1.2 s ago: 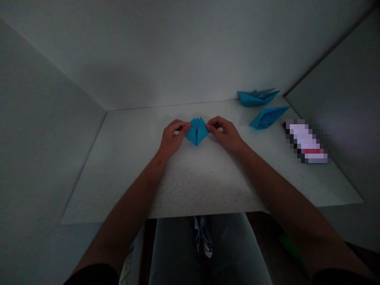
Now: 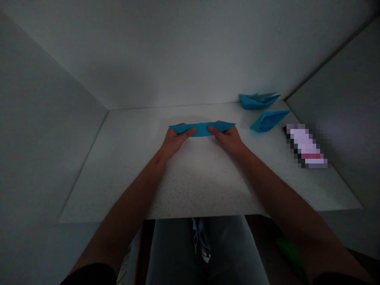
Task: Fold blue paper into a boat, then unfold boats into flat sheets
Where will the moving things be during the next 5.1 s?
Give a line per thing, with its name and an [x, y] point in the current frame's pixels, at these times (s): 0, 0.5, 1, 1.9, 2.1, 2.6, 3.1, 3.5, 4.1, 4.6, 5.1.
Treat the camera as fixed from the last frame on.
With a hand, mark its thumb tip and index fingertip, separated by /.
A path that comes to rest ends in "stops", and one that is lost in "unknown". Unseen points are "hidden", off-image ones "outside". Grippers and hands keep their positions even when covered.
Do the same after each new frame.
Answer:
blue origami paper boat: [202, 129] [201, 124] [200, 122] [200, 122] [198, 124] [194, 128] [227, 102] [246, 113] stops
blue origami paper boat: [269, 121] [269, 121] [269, 121] [269, 121] [269, 121] [269, 121] [269, 121] [269, 121] [269, 122] [291, 122] [177, 125]
left hand: [196, 128]/[189, 134] [184, 119]/[181, 125] [177, 115]/[179, 124] [176, 113]/[181, 120] [175, 113]/[179, 121] [173, 119]/[174, 120] [170, 116]/[172, 116] [171, 116]/[175, 118] [172, 116]/[177, 119] [173, 117]/[178, 120] [177, 121]/[181, 118]
right hand: [208, 128]/[214, 136] [223, 114]/[217, 129] [224, 113]/[215, 115] [224, 112]/[217, 112] [217, 120]/[214, 117] [213, 134]/[210, 131] [242, 122]/[237, 118] [239, 124]/[237, 120] [252, 135]/[260, 132] [284, 117]/[288, 119] [195, 137]/[195, 138]

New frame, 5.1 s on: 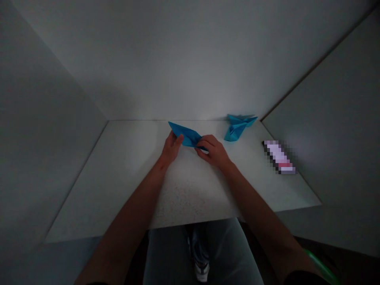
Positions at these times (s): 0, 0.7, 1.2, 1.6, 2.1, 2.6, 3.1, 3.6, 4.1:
blue origami paper boat: [188, 137] [197, 150] [202, 153] [205, 153] [204, 146] [204, 139] [206, 136] stops
left hand: [182, 134]/[182, 131] [189, 134]/[190, 140] [193, 144]/[194, 139] [194, 145]/[197, 138] [191, 141]/[192, 139] [197, 152]/[196, 143] [186, 145]/[194, 144] [184, 147]/[194, 137] [187, 149]/[193, 140]
right hand: [196, 148]/[195, 149] [194, 152]/[195, 148] [195, 148]/[196, 147] [200, 141]/[201, 144] [212, 131]/[213, 139] [216, 127]/[216, 135] [218, 126]/[217, 134] [219, 126]/[218, 136] [218, 128]/[218, 137]

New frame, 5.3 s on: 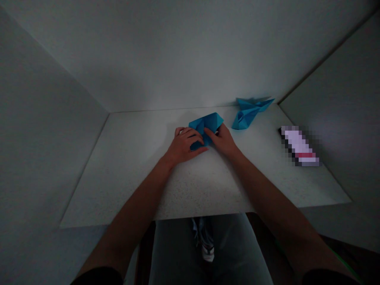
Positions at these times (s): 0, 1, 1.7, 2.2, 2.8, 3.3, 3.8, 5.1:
blue origami paper boat: [205, 128] [195, 138] [195, 136] [194, 128] [190, 144] [192, 152] [200, 168] [201, 163]
left hand: [206, 147]/[202, 144] [193, 127]/[191, 129] [160, 118]/[162, 121] [153, 112]/[154, 118] [159, 117]/[154, 116] [200, 154]/[192, 138] [198, 164]/[188, 149] [190, 166]/[172, 148]
right hand: [204, 128]/[207, 127] [202, 134]/[198, 127] [218, 119]/[217, 116] [224, 115]/[226, 114] [213, 125]/[215, 124] [195, 140]/[192, 132] [202, 166]/[204, 148] [213, 156]/[219, 138]

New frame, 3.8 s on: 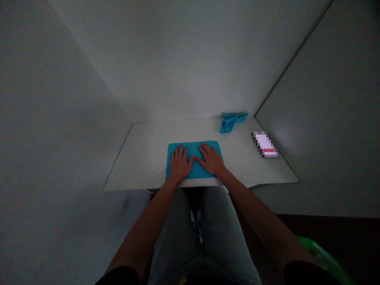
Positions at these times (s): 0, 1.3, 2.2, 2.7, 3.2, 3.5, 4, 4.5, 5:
blue origami paper boat: [194, 160] [195, 158] [195, 158] [195, 158] [193, 159] [193, 159] [195, 157] [195, 157] [183, 161]
left hand: [192, 156]/[186, 147] [187, 158]/[175, 146] [188, 157]/[175, 145] [187, 157]/[176, 145] [181, 157]/[175, 146] [180, 157]/[174, 146] unknown
right hand: [195, 157]/[198, 146] [204, 152]/[209, 140] [203, 151]/[210, 139] [204, 151]/[210, 139] [203, 153]/[210, 140] [203, 151]/[209, 139] [206, 149]/[206, 141] [205, 151]/[207, 140] [203, 153]/[205, 141]

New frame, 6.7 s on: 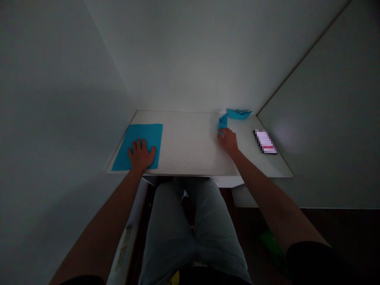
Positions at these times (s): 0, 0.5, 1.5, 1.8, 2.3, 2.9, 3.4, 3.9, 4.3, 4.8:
blue origami paper boat: [223, 123] [190, 144] [194, 152] [194, 153] [194, 151] [193, 148] [193, 153] [201, 156] [205, 153] [207, 154]
left hand: [152, 146]/[142, 140] [191, 149]/[190, 141] [189, 147]/[190, 150] [196, 148]/[192, 146] [194, 138]/[193, 140] [185, 130]/[184, 134] [187, 149]/[186, 145] [195, 155]/[198, 151] [192, 152]/[192, 153] [191, 148]/[189, 151]
right hand: [218, 134]/[217, 131] [190, 164]/[190, 154] [197, 157]/[195, 154] [196, 159]/[195, 153] [196, 158]/[195, 154] [198, 157]/[194, 150] [196, 156]/[196, 154] [202, 150]/[203, 152] [218, 140]/[217, 147] [224, 138]/[224, 143]

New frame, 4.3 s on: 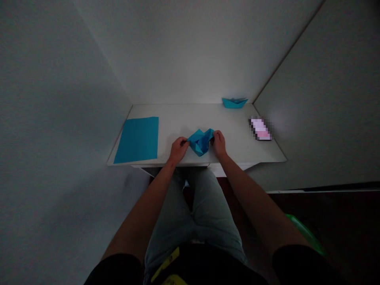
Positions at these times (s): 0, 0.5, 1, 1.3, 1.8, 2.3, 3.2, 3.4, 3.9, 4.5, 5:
left hand: [188, 142]/[188, 143] [187, 139]/[185, 141] [182, 137]/[182, 139] [178, 137]/[176, 132] [194, 143]/[189, 133] [200, 139]/[187, 131] [194, 133]/[184, 125] [219, 140]/[212, 131] [199, 137]/[191, 127] [213, 139]/[205, 130] [211, 140]/[206, 131]
right hand: [213, 129]/[213, 137] [220, 128]/[220, 132] [227, 125]/[229, 128] [227, 125]/[227, 125] [203, 143]/[206, 134] [209, 143]/[212, 132] [210, 142]/[212, 132] stops

